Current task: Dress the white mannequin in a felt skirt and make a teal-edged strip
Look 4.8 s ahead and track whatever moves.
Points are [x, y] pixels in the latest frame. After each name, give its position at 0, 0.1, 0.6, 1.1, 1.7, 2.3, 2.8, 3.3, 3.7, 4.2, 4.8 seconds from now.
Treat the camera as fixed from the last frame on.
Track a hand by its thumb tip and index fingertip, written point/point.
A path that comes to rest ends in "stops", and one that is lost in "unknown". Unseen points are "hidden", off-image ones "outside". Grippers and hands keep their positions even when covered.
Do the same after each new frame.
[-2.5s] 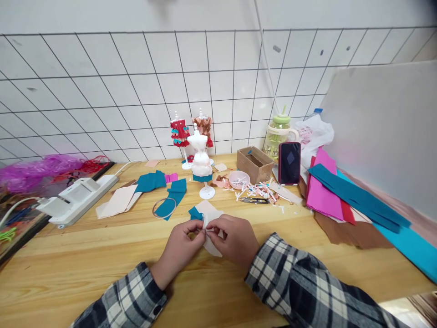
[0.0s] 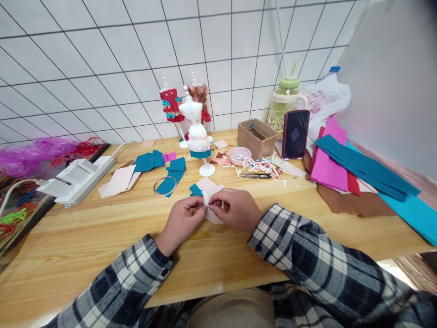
left hand: [207, 207]/[211, 207] [208, 207]/[211, 207] [212, 209]/[212, 212] [210, 208]/[209, 213] [210, 210]/[210, 213] [211, 212]/[212, 216] [210, 212]/[211, 215] [207, 207]/[209, 208] [208, 207]/[212, 207] [209, 208]/[212, 212] [211, 210]/[215, 212]

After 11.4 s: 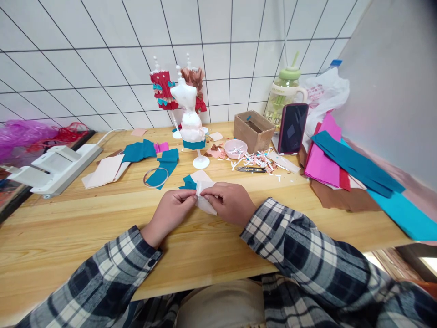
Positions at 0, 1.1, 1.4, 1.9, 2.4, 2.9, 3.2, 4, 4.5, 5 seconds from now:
left hand: [199, 197]/[204, 198] [203, 199]/[206, 199] [202, 200]/[207, 201] [203, 198]/[204, 201] [204, 200]/[205, 203] [201, 199]/[204, 201] [200, 199]/[206, 200] [204, 201]/[205, 207] stops

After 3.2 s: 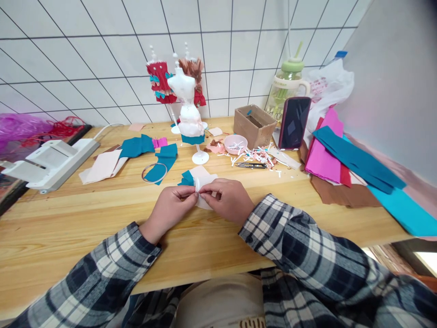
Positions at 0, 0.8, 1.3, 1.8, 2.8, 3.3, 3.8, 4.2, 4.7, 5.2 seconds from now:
pale pink strip with teal edge: [202, 183] [201, 183] [201, 186] [201, 181] [202, 182] [206, 185] [210, 190] [212, 191] [218, 215] [212, 213]
left hand: [199, 195]/[204, 196] [202, 197]/[204, 203] [200, 197]/[205, 200] [202, 196]/[205, 200] [203, 197]/[205, 196] [208, 201]/[211, 191] [207, 196]/[209, 190] [207, 199]/[212, 189] [209, 208]/[207, 211] [200, 201]/[199, 195]
right hand: [202, 195]/[199, 194] [205, 196]/[204, 196] [203, 197]/[202, 197] [205, 195]/[204, 195] [207, 188]/[206, 189] [210, 177]/[212, 180] [206, 182]/[209, 179] [208, 181]/[209, 179] [214, 178]/[207, 170] [204, 203]/[202, 200]

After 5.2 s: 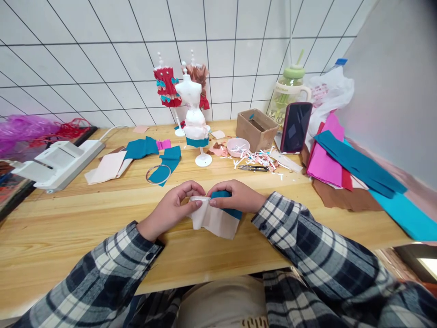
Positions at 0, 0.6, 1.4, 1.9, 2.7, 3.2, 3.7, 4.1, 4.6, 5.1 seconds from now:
pale pink strip with teal edge: [216, 214] [215, 212] [216, 203] [216, 205] stops
left hand: [205, 202]/[203, 196] [205, 200]/[202, 185] [202, 200]/[205, 196] stops
right hand: [209, 205]/[207, 201] [210, 200]/[209, 201] [210, 194]/[207, 194] stops

